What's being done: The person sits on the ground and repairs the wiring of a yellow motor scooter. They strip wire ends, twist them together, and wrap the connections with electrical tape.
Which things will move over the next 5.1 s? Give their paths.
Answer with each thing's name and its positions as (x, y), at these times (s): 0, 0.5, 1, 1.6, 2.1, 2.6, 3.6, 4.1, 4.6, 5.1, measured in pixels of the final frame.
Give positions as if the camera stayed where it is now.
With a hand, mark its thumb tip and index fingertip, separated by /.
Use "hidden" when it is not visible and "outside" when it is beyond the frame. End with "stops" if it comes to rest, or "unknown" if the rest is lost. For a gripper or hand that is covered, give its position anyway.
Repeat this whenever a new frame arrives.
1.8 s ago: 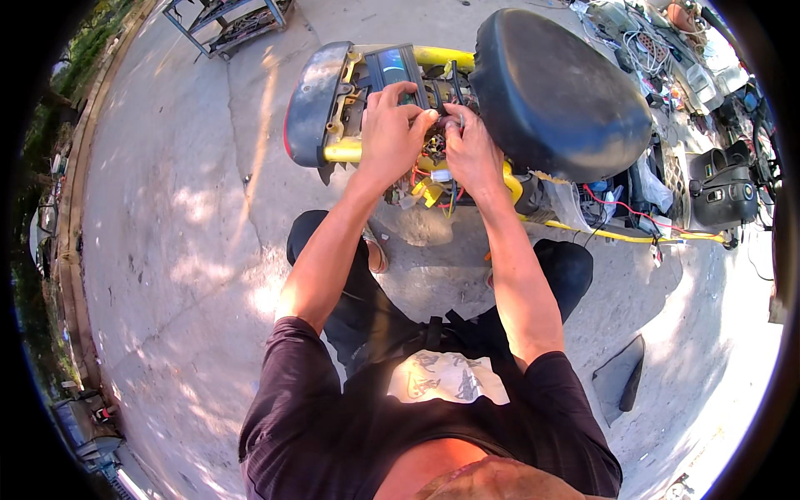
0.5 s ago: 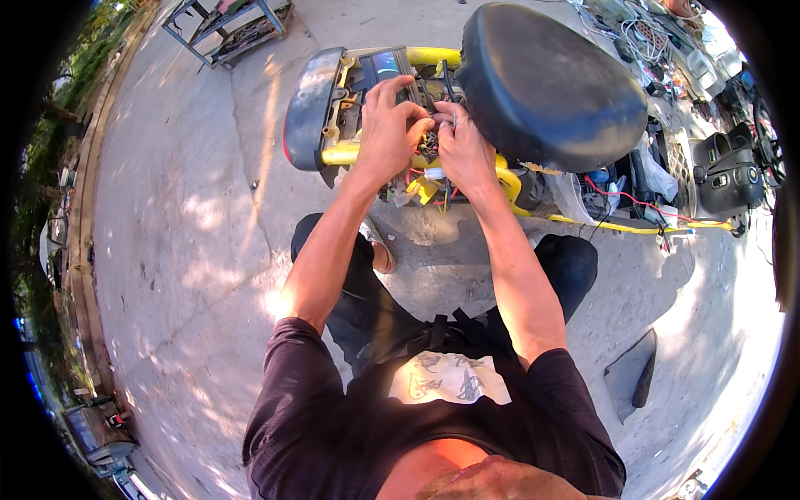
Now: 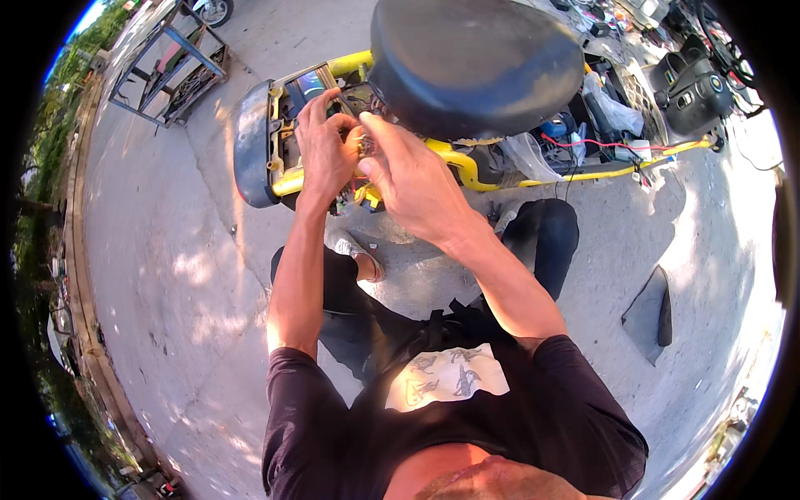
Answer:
roll of black electrical tape: hidden hidden hidden hidden hidden (663, 140) (530, 200) (462, 184) (419, 201) (407, 212)
bundle of multicolored wires: (362, 142) (337, 145) (340, 145) (336, 157) (353, 141) (353, 141) (354, 150) (362, 148) (342, 166) (342, 166)
left hand: (359, 133)/(356, 128) (340, 122)/(334, 117) (345, 119)/(338, 116) (340, 126)/(336, 117) (352, 136)/(345, 137) (342, 141)/(343, 127) (348, 128)/(341, 115) (354, 119)/(349, 118) (425, 214)/(415, 167) (378, 191)/(400, 186)
right hand: (366, 164)/(367, 123) (448, 413)/(464, 435) (490, 418)/(523, 443) (639, 142)/(634, 133) (631, 141)/(630, 130) (660, 144)/(662, 140) (526, 226)/(535, 202) (458, 213)/(470, 184) (426, 232)/(425, 198) (416, 240)/(414, 216)

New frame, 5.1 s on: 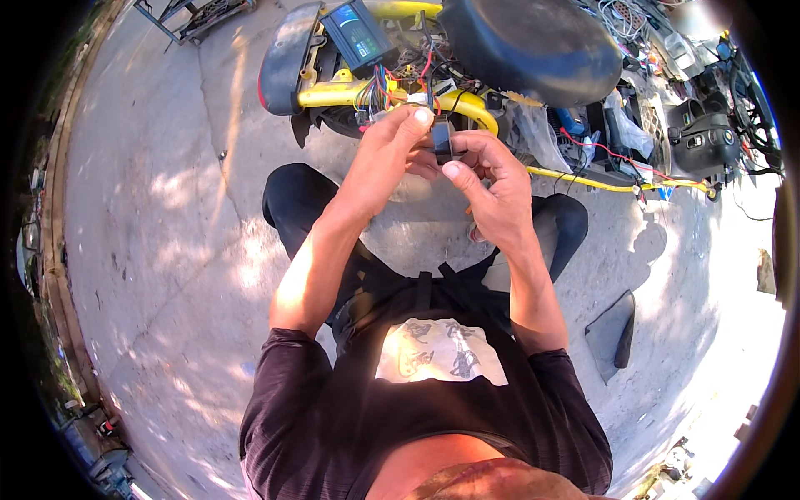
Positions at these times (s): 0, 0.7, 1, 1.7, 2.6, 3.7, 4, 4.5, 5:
roll of black electrical tape: (442, 141) (450, 148) (453, 153) (448, 158) (444, 161) (443, 162) (441, 161) (441, 165) (435, 160)
left hand: (423, 112)/(438, 119) (429, 155)/(428, 142) (427, 158)/(428, 144) (427, 158)/(420, 147) (423, 168)/(420, 151) (414, 173)/(419, 156) (412, 171)/(414, 164) (414, 172)/(418, 159) (418, 168)/(410, 163)
right hand: (445, 169)/(448, 147) (456, 177)/(460, 154) (461, 178)/(461, 158) (458, 179)/(456, 165) (456, 187)/(452, 167) (456, 184)/(454, 168) (447, 188)/(449, 168) (454, 187)/(454, 171) (442, 185)/(440, 167)

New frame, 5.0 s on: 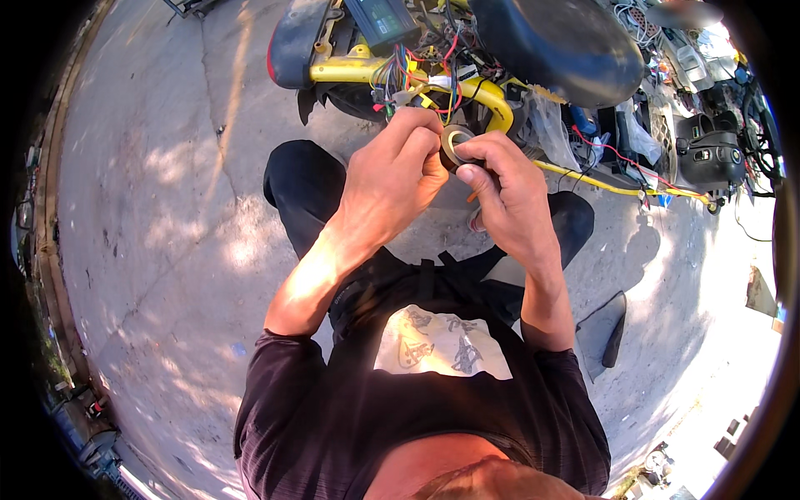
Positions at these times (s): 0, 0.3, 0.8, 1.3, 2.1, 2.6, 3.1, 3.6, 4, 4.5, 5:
roll of black electrical tape: (458, 146) (455, 151) (452, 146) (450, 154) (452, 160) (452, 160) (456, 160) (455, 156) (445, 163) stops
left hand: (438, 154)/(432, 147) (429, 153)/(426, 146) (427, 156)/(424, 148) (423, 157)/(422, 150) (428, 168)/(425, 158) (432, 164)/(430, 154) (428, 160)/(430, 151) (429, 166)/(424, 159) (421, 172)/(414, 162) (424, 169)/(424, 159) (423, 171)/(422, 157)

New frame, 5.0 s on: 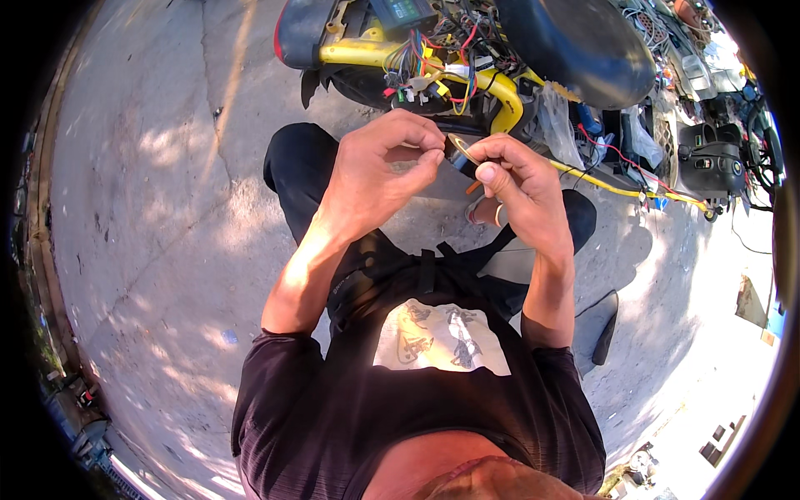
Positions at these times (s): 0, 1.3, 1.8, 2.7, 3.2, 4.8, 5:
roll of black electrical tape: (461, 155) (452, 157) (457, 151) (472, 150) (508, 129) (555, 124) (571, 133)
strip of black electrical tape: hidden hidden hidden (432, 148) (449, 138) (527, 136) hidden
left hand: (437, 159)/(436, 145) (432, 172)/(421, 158) (431, 165)/(431, 153) (421, 145)/(420, 147) (412, 143)/(423, 138) (499, 133)/(524, 125) (524, 144)/(546, 140)
right hand: (475, 171)/(469, 157) (462, 182)/(462, 162) (464, 175)/(466, 158) (467, 169)/(473, 142) (534, 128)/(520, 114) (532, 140)/(546, 131) (550, 153)/(563, 144)

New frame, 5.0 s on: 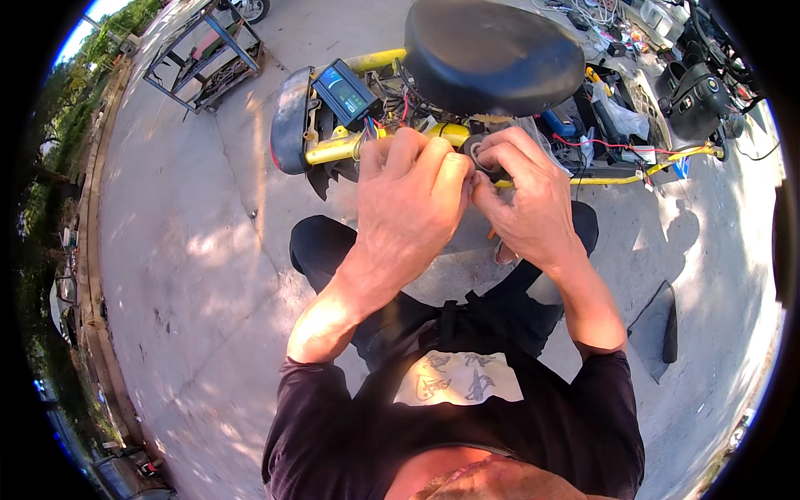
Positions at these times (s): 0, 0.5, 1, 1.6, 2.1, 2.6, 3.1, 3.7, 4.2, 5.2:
roll of black electrical tape: (482, 156) (522, 161) (476, 134) (492, 34) stops
strip of black electrical tape: hidden hidden hidden (358, 145) (358, 125) (363, 140) (362, 145) (357, 138) (358, 135) (347, 157)
left hand: (453, 184)/(460, 174) (519, 210)/(525, 178) (474, 170)/(470, 156) (354, 141)/(353, 136) (349, 129)/(359, 118) (353, 140)/(363, 131) (336, 141)/(358, 127) (356, 148)/(364, 125) (326, 139)/(372, 158) (352, 159)/(362, 165)
right hand: (481, 181)/(487, 168) (548, 167)/(521, 161) (503, 135)/(479, 133) (498, 46)/(499, 35) (356, 135)/(362, 122) (363, 135)/(368, 133) (366, 134)/(369, 131) (364, 132)/(365, 125) (369, 138)/(368, 128) (383, 169)/(358, 164)

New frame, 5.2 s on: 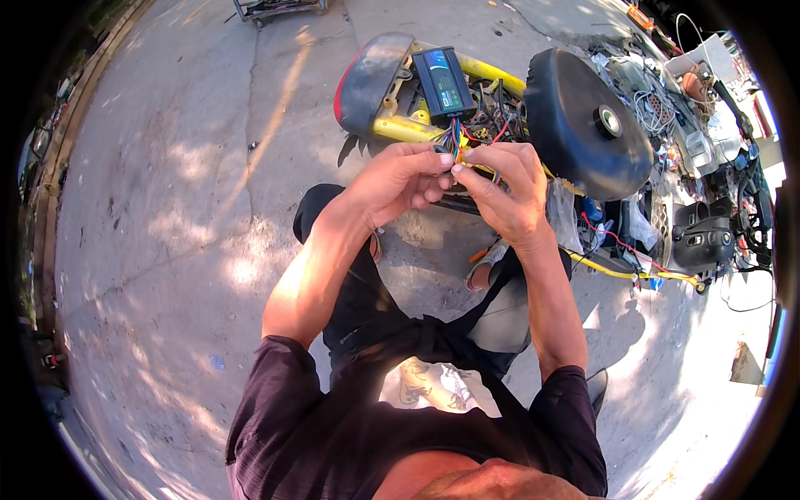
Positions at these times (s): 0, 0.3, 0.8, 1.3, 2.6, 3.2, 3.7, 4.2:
strip of black electrical tape: (441, 150) (427, 126) (463, 109) (463, 109) (459, 99) (453, 96) (460, 94) (459, 100)
bundle of multicolored wires: (456, 137) (456, 137) (470, 129) (471, 124) (460, 124) stops
left hand: (446, 155)/(450, 165) (434, 128)/(436, 134) (467, 110)/(454, 115) (469, 116)/(451, 116) (466, 103)/(449, 107) (461, 100)/(445, 100) (468, 99)/(453, 96) (465, 102)/(448, 101)
right hand: (470, 181)/(462, 167) (478, 164)/(491, 133) (483, 123)/(480, 113) (489, 111)/(482, 104) (472, 118)/(474, 111) (479, 108)/(482, 105) (478, 117)/(480, 115) (482, 116)/(485, 115)

